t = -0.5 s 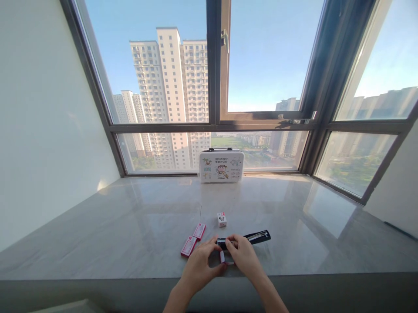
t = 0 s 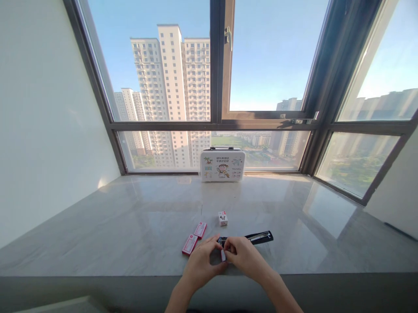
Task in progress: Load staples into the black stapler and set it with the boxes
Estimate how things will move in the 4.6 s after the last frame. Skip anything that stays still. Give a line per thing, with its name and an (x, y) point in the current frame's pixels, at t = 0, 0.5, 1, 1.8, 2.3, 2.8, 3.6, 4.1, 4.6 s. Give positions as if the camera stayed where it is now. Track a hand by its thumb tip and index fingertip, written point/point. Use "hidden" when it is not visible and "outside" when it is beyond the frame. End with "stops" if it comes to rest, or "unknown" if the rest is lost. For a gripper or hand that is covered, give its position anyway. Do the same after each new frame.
black stapler: (243, 241) (242, 240) (246, 240) (228, 236) (228, 236) (245, 239) (192, 237) stops
pink staple box: (239, 256) (240, 255) (236, 252) (225, 254) (198, 250) hidden hidden hidden (186, 241)
pink staple box: (201, 230) (201, 230) (201, 230) (201, 230) (201, 230) (212, 219) (178, 224) stops
small white printed box: (223, 218) (223, 218) (223, 218) (223, 218) (223, 218) (223, 218) (186, 224) stops
left hand: (224, 265)/(224, 251) (222, 251)/(221, 262) (230, 250)/(229, 245) (228, 260)/(226, 258) (199, 251)/(202, 242) (223, 235)/(219, 218) (185, 237)/(188, 225) (187, 235)/(190, 223) (180, 235)/(181, 222)
right hand: (227, 252)/(226, 254) (249, 247)/(254, 265) (266, 239)/(264, 237) (226, 239)/(230, 234) (227, 239)/(230, 233) (239, 231)/(243, 241) (190, 234)/(189, 233) (194, 232)/(191, 239) (208, 227)/(205, 227)

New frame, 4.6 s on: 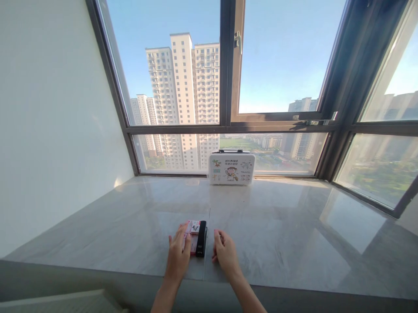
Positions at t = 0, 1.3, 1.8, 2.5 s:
left hand: (188, 237)/(189, 224) (240, 239)/(237, 226) unknown

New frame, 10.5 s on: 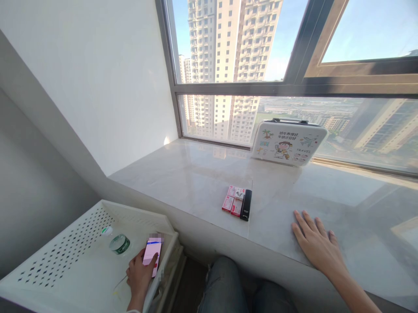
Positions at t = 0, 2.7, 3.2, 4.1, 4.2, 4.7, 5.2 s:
black stapler: (246, 205) (246, 205) (257, 210) (298, 218) (306, 220) (310, 221) (310, 221)
pink staple box: (236, 208) (236, 208) (236, 208) (236, 208) (236, 208) (247, 219) (294, 236)
smartphone with pink screen: (152, 256) (176, 261) stops
right hand: (299, 232)/(297, 216) (301, 226)/(302, 213) (258, 206)/(256, 194) (316, 203)/(309, 199) (340, 212)/(326, 207) (320, 243)/(314, 241) (313, 235)/(313, 241)

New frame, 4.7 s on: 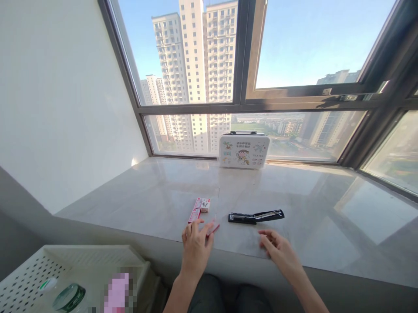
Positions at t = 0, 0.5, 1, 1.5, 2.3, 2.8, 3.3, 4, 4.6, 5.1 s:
black stapler: (253, 217) (253, 217) (253, 217) (253, 217) (253, 217) (253, 217) (253, 216) (248, 215) (245, 214) (265, 219)
pink staple box: (212, 228) (252, 233) (240, 231) (241, 232) (244, 233) (250, 235) (245, 231) (245, 231) (245, 231) (255, 231)
strip of metal staples: hidden hidden hidden hidden (249, 229) (252, 233) (247, 225) (238, 215) hidden hidden
left hand: (210, 232)/(214, 223) (240, 239)/(240, 226) (239, 241)/(239, 226) (239, 240)/(239, 226) (239, 241)/(239, 226) (239, 230)/(237, 226) (237, 222)/(233, 214) (237, 221)/(233, 215) (237, 222)/(234, 216) (243, 236)/(262, 228)
right hand: (262, 234)/(261, 233) (261, 228)/(263, 234) (246, 231)/(243, 231) (247, 233)/(246, 234) (249, 230)/(250, 233) (259, 240)/(258, 230) (244, 226)/(244, 224) (239, 217)/(240, 218) (247, 213)/(249, 210) (259, 217)/(264, 216)

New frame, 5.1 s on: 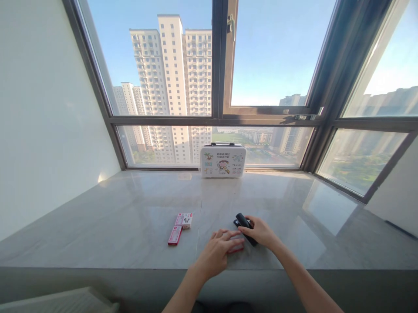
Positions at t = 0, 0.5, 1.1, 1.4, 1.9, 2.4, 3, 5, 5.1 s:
black stapler: (246, 229) (233, 236) (233, 236) (233, 236) (233, 236) (232, 236) (234, 237) (285, 227) (285, 227)
pink staple box: (236, 243) (226, 242) (226, 247) (226, 247) (226, 247) (226, 250) (226, 253) (281, 240) (281, 240)
pink staple box: (175, 235) (175, 235) (190, 246) (224, 240) (225, 242) (225, 245) (226, 250) (280, 237) (280, 237)
pink staple box: (180, 219) (180, 219) (180, 219) (180, 219) (179, 222) (226, 238) (224, 240) (278, 231) (278, 231)
small white printed box: (187, 220) (187, 220) (187, 220) (187, 220) (187, 220) (187, 220) (190, 221) (269, 220) (269, 220)
left hand: (226, 250)/(243, 240) (224, 257)/(225, 228) (190, 257)/(191, 244) (228, 256)/(224, 231) (177, 229)/(180, 220) (228, 251)/(225, 229) (190, 216)/(186, 223) (245, 208)/(251, 226) (223, 207)/(228, 218)
right hand: (241, 227)/(245, 226) (234, 230)/(232, 233) (235, 231)/(235, 230) (235, 232)/(233, 232) (234, 231)/(233, 232) (234, 231)/(233, 232) (230, 254)/(235, 231) (297, 247)/(303, 238) (300, 252)/(308, 255)

